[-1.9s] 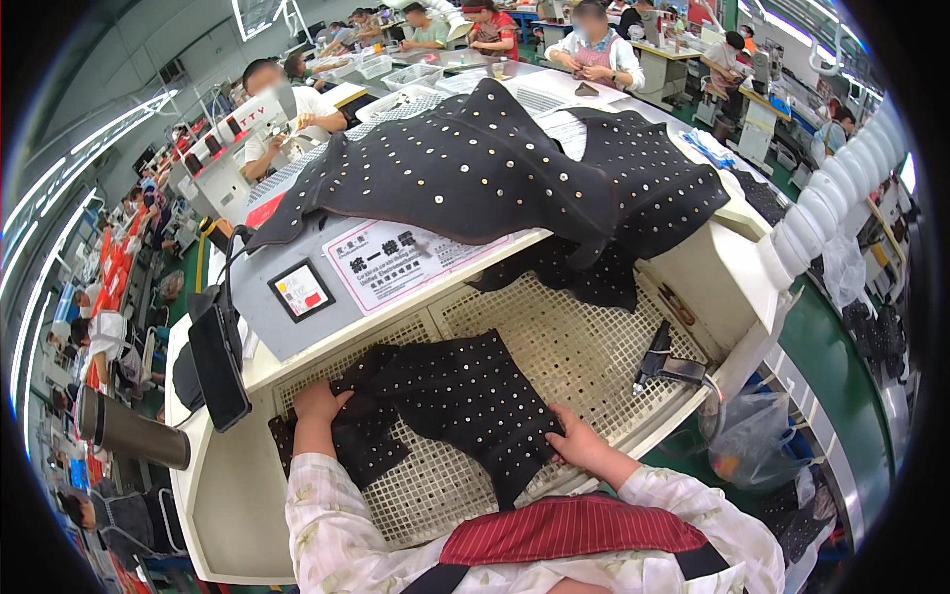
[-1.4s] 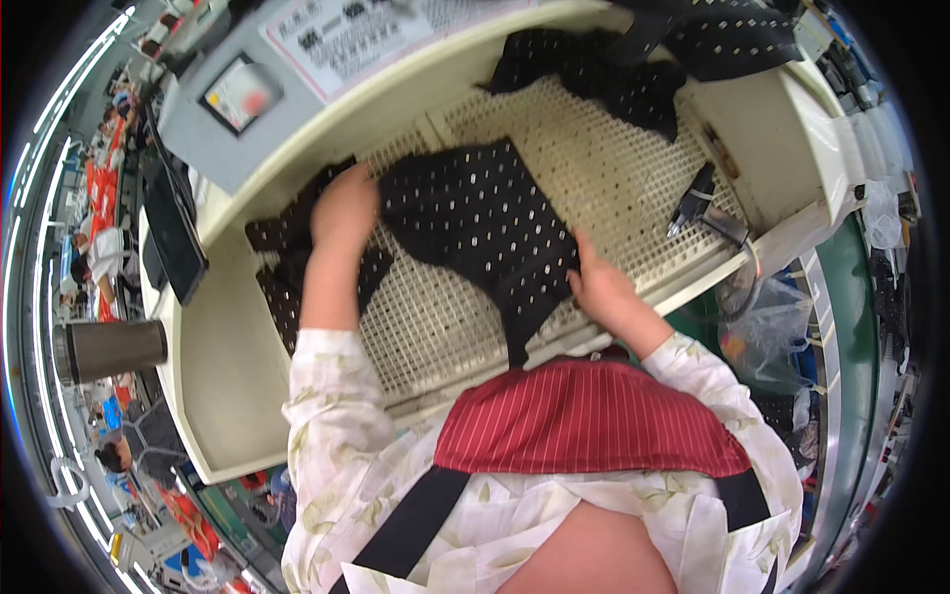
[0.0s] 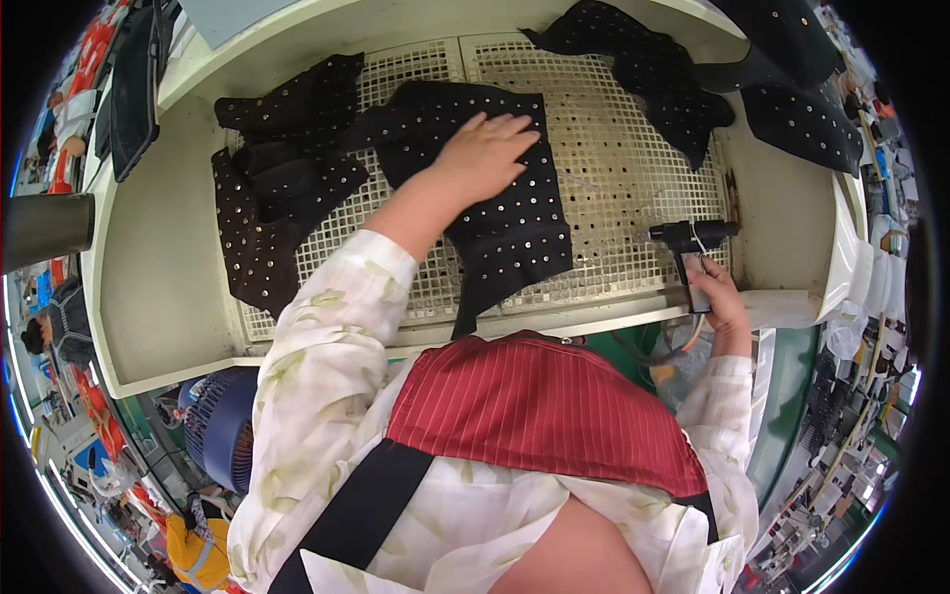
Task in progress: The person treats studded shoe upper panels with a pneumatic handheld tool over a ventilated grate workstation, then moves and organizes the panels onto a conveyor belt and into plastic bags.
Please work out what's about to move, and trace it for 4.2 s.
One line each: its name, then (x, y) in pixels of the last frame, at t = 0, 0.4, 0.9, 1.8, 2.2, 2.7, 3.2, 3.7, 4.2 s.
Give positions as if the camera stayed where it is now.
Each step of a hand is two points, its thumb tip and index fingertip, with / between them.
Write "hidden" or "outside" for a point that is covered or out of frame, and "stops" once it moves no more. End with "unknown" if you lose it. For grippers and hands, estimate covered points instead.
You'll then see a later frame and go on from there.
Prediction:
black studded shoe upper panel: (487, 200) (485, 165) (489, 170) (484, 172) (493, 192) (504, 204) (498, 197) (498, 186) (489, 179)
black pneumatic spray gun: (692, 245) (680, 197) (619, 145) (634, 309) (638, 311) (516, 338) (637, 290) (610, 301) (643, 286)
left hand: (510, 161)/(522, 128) (550, 259)/(570, 213) (500, 280)/(534, 263) (508, 281)/(531, 260) (478, 261)/(503, 228) (462, 251)/(495, 228) (462, 247)/(493, 226) (463, 254)/(493, 227) (470, 265)/(494, 227)
right hand: (691, 275)/(685, 263) (672, 253)/(661, 218) (610, 184)/(626, 157) (627, 348)/(640, 318) (625, 350)/(633, 322) (536, 367)/(540, 338) (632, 326)/(640, 311) (608, 337)/(610, 315) (642, 325)/(644, 301)

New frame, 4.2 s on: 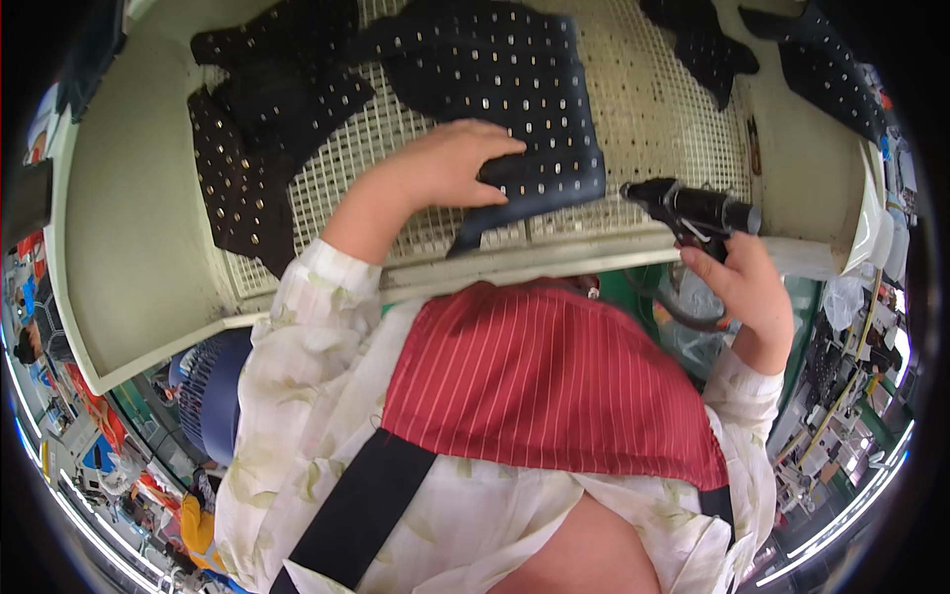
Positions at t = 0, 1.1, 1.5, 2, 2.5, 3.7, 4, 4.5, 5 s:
black studded shoe upper panel: (512, 97) (507, 99) (508, 99) (516, 96) (509, 95) (542, 108) (580, 117) (775, 324) (678, 510)
black pneumatic spray gun: (695, 212) outside outside (708, 88) (709, 163) (708, 177) stops
left hand: (492, 190)/(518, 149) (428, 60)/(437, 36) (426, 61)/(433, 37) (477, 96)/(482, 65) (512, 163)/(536, 153) (526, 138)/(544, 109) (570, 150)/(591, 120) (771, 272)/(773, 223) (680, 213)/(700, 194)
right hand: (686, 255)/(687, 231) (522, 12)/outside (603, 41)/(611, 22) (695, 120)/(695, 111) (703, 172)/(688, 172) (595, 182)/(584, 129) (624, 218)/(613, 168) (767, 405)/(781, 384) (684, 538)/(692, 534)

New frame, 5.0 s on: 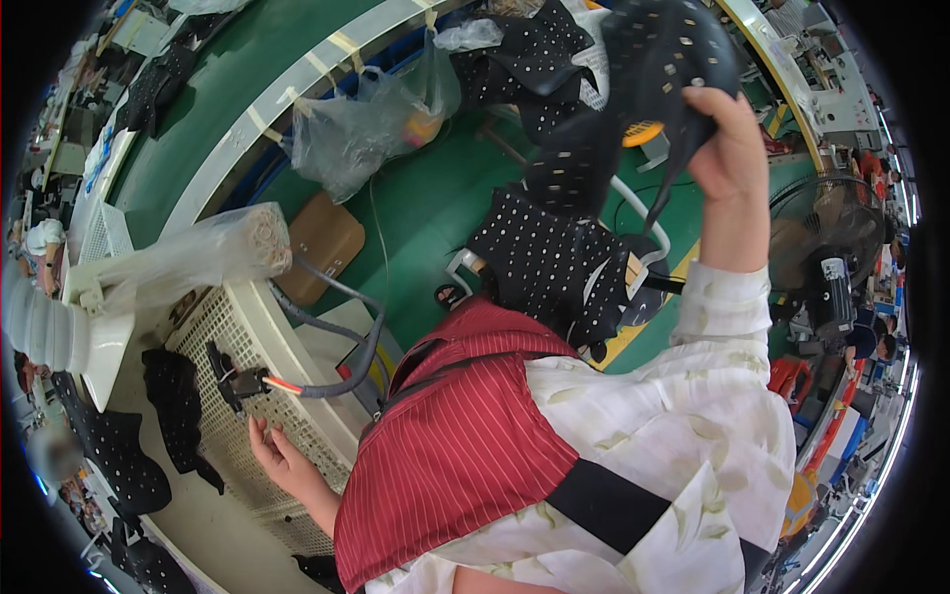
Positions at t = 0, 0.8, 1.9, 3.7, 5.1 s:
black studded shoe upper panel: (638, 89) (643, 88) hidden (621, 100) (621, 100)
black studded shoe upper panel: (336, 570) (336, 570) (336, 570) (364, 486) hidden
translucent plastic bag with white contents: hidden hidden hidden (258, 66) (321, 241)
left hand: (272, 434)/(249, 419) (270, 427)/(257, 405) (344, 525)/(328, 527) (324, 518)/(305, 529) (317, 323)/(299, 277)
right hand: (692, 89)/(678, 55) (657, 124)/(658, 123) (393, 53)/(387, 57) (347, 479)/(340, 470) (305, 294)/(287, 289)

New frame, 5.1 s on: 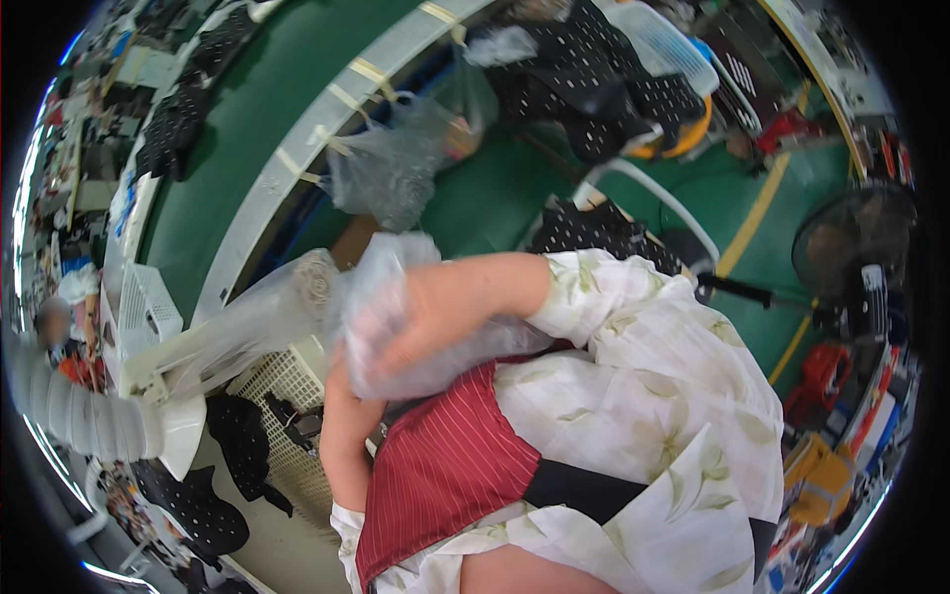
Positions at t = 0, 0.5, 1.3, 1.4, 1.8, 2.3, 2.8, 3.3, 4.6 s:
translucent plastic bag with white contents: (398, 319) (404, 385) (349, 371) (342, 368) (353, 355) (362, 362) (368, 341) (364, 343) (261, 472)
stack of black studded panels: (601, 238) (601, 238) (601, 238) (601, 238) (608, 285) (609, 285) (604, 280) (592, 275) (585, 218)
left hand: (390, 374)/(367, 332) (330, 377)/(328, 356) (331, 381)/(317, 363) (322, 382)/(312, 365) (331, 369)/(318, 348) (345, 376)/(331, 354) (348, 357)/(334, 337) (343, 359)/(329, 343) (261, 476)/(242, 464)
right hand: (388, 375)/(367, 366) (421, 422)/(398, 417) (609, 334)/(633, 312) (643, 330)/(686, 312) (635, 292)/(671, 280) (621, 306)/(652, 278) (626, 300)/(661, 286) (629, 252)/(652, 218) (648, 231)/(651, 223)

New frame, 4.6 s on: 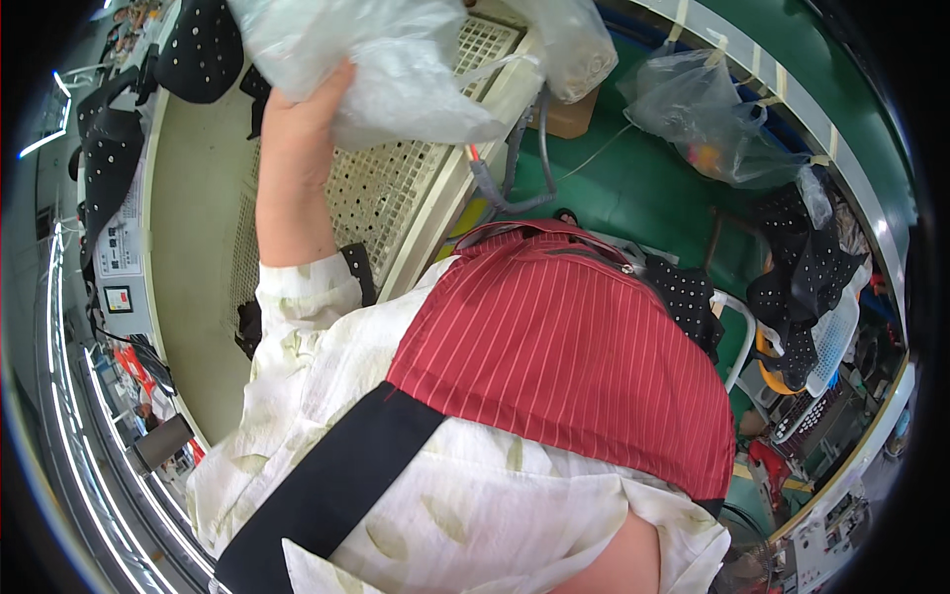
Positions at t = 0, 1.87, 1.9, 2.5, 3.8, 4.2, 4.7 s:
translucent plastic bag with white contents: (371, 62) outside outside hidden hidden hidden hidden
left hand: (347, 67)/(340, 40) outside outside unknown

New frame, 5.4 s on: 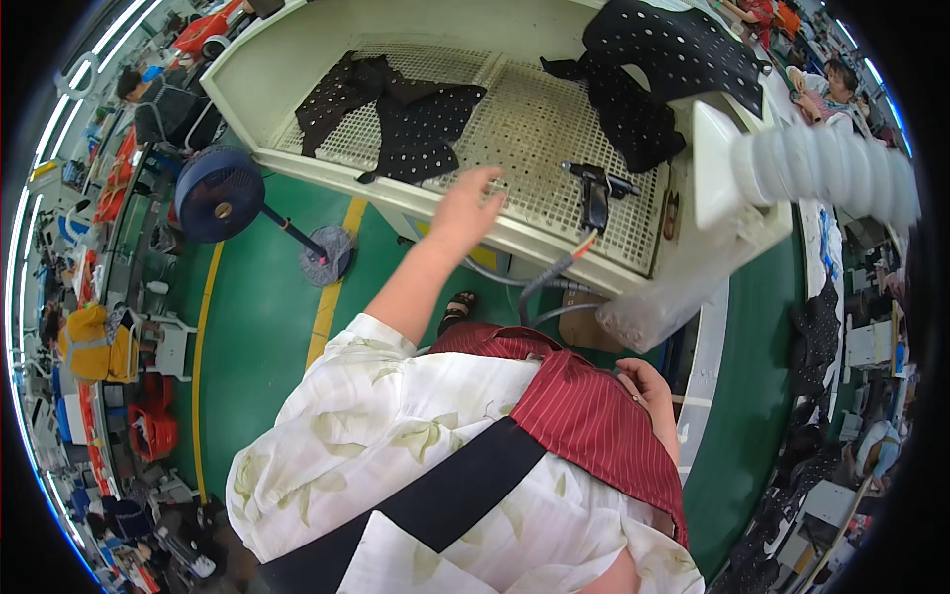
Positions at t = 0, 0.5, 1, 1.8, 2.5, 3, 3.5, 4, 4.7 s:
black pneumatic spray gun: (597, 187) (597, 187) (610, 208) (592, 191) (529, 149) (512, 159) (522, 165) (497, 59) (500, 44)
black studded shoe upper panel: (420, 131) (438, 146) (434, 155) (457, 136) (463, 132) (464, 120) (458, 128) (470, 137) (472, 135)
left hand: (499, 197)/(496, 174) (438, 105)/(441, 75) (431, 102)/(433, 97) (481, 72)/(479, 65) (468, 88)/(484, 72) (475, 56)/(479, 51) (466, 69)/(476, 51) (455, 98)/(458, 78) (456, 99)/(458, 81)
right hand: (622, 377)/(621, 367) (577, 257)/(583, 247) (617, 243)/(636, 244) (583, 208)/(586, 208) (510, 177)/(523, 181) (494, 188)/(512, 187) (499, 191)/(515, 197) (479, 80)/(493, 76) (481, 57)/(499, 53)

